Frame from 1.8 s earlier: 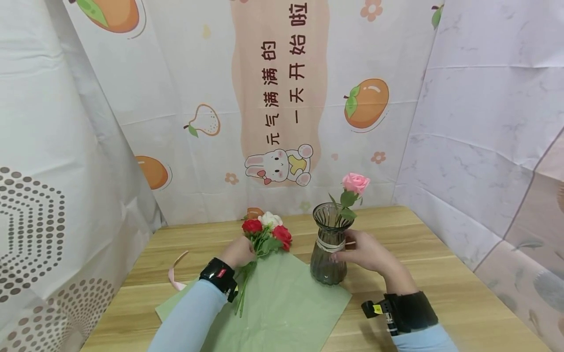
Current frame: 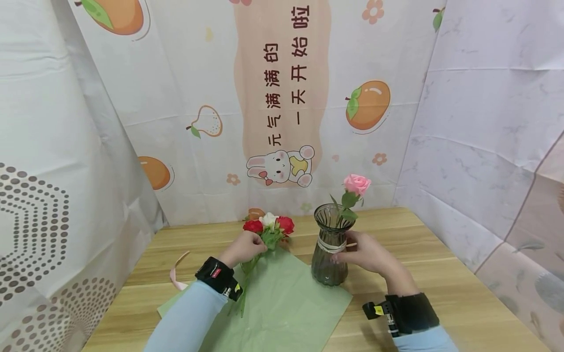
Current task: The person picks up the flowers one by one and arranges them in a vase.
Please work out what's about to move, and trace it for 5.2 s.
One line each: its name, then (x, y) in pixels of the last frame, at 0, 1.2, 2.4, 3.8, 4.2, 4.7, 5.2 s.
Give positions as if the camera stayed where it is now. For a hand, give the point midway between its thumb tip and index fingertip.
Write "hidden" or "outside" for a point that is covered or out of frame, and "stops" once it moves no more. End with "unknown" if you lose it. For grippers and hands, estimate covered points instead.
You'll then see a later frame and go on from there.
red rose: (285, 226) (266, 203) (237, 196) (224, 192) (223, 184) (220, 173) (220, 163)
left hand: (269, 252) (267, 236) (253, 227) (248, 219) (247, 212) (247, 201) (249, 190)

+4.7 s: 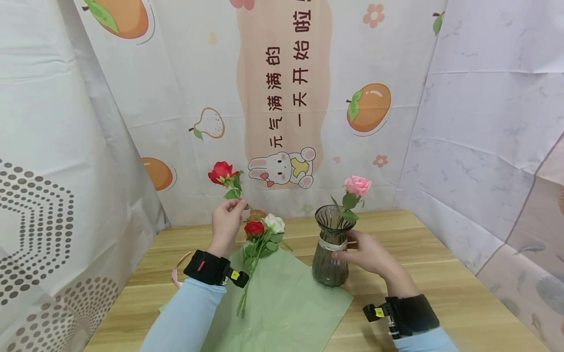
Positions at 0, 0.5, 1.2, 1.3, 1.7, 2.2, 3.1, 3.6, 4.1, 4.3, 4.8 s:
red rose: (222, 174) (222, 164) (219, 153) (220, 152) (220, 149) (222, 149) (237, 143) (252, 140) (268, 140) (273, 140) (291, 145)
left hand: (248, 201) (251, 191) (251, 177) (251, 176) (252, 172) (255, 170) (271, 170) (283, 173) (296, 177) (301, 179) (313, 187)

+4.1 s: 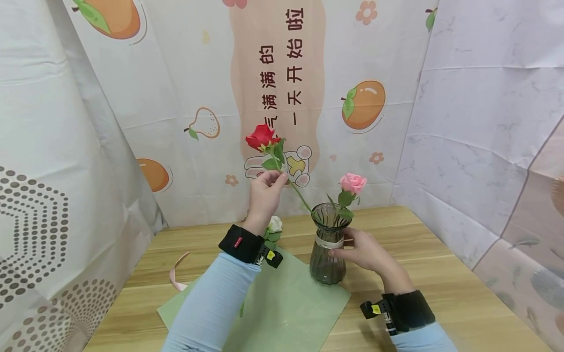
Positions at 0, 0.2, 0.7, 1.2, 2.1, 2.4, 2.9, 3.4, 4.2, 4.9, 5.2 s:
red rose: (263, 139) (268, 139) (286, 144) (302, 151) (325, 173) (321, 175) (326, 181) stops
left hand: (291, 175) (296, 177) (308, 185) (319, 194) (331, 213) (333, 216) (332, 214) (317, 198) (287, 199) (272, 216) (270, 222)

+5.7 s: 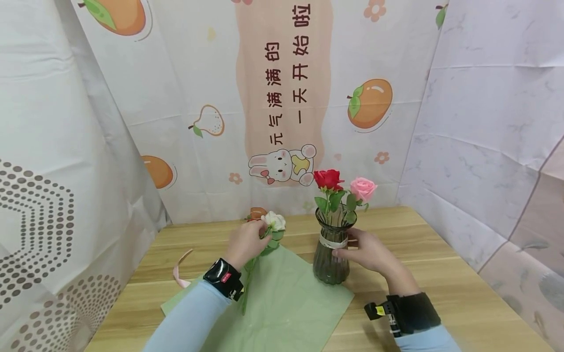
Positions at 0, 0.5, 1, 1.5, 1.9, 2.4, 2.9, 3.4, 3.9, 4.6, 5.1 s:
white rose: (274, 222) (274, 222) (274, 222) (274, 222) (274, 222) (274, 222) (277, 223) (284, 222) (286, 215) (285, 208) (280, 202)
left hand: (274, 238) (272, 246) (272, 247) (268, 249) (267, 249) (263, 250) (264, 252) (266, 252) (269, 248) (269, 244) (266, 241)

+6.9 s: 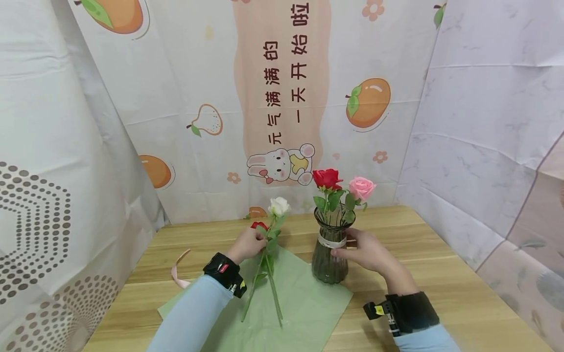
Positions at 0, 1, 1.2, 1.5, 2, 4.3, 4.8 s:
red rose: (259, 227) (261, 235) (261, 235) (261, 235) (261, 237) (277, 206) (284, 217)
white rose: (279, 207) (284, 226) (284, 226) (284, 226) (284, 226) (256, 219) (254, 222)
left hand: (269, 247) (269, 248) (270, 258) (272, 266) (274, 269) (276, 243) (273, 244)

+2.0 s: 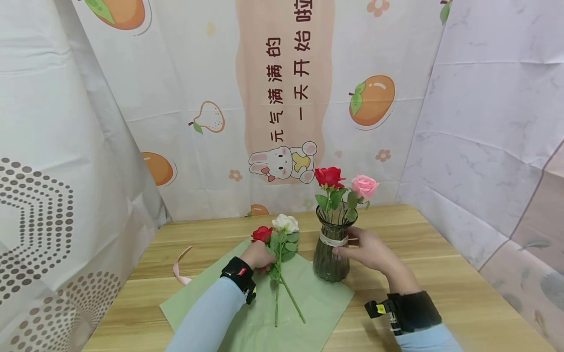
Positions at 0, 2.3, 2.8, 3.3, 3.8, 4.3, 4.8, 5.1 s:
red rose: (263, 235) (279, 204) (285, 215) (269, 208) (270, 207) (272, 217) (268, 218) (276, 226)
white rose: (285, 224) (258, 217) (256, 220) (282, 213) (279, 227) (280, 229) (284, 225) (260, 224)
left hand: (275, 267) (278, 241) (275, 242) (266, 246) (265, 241) (259, 249) (260, 251) (258, 254)

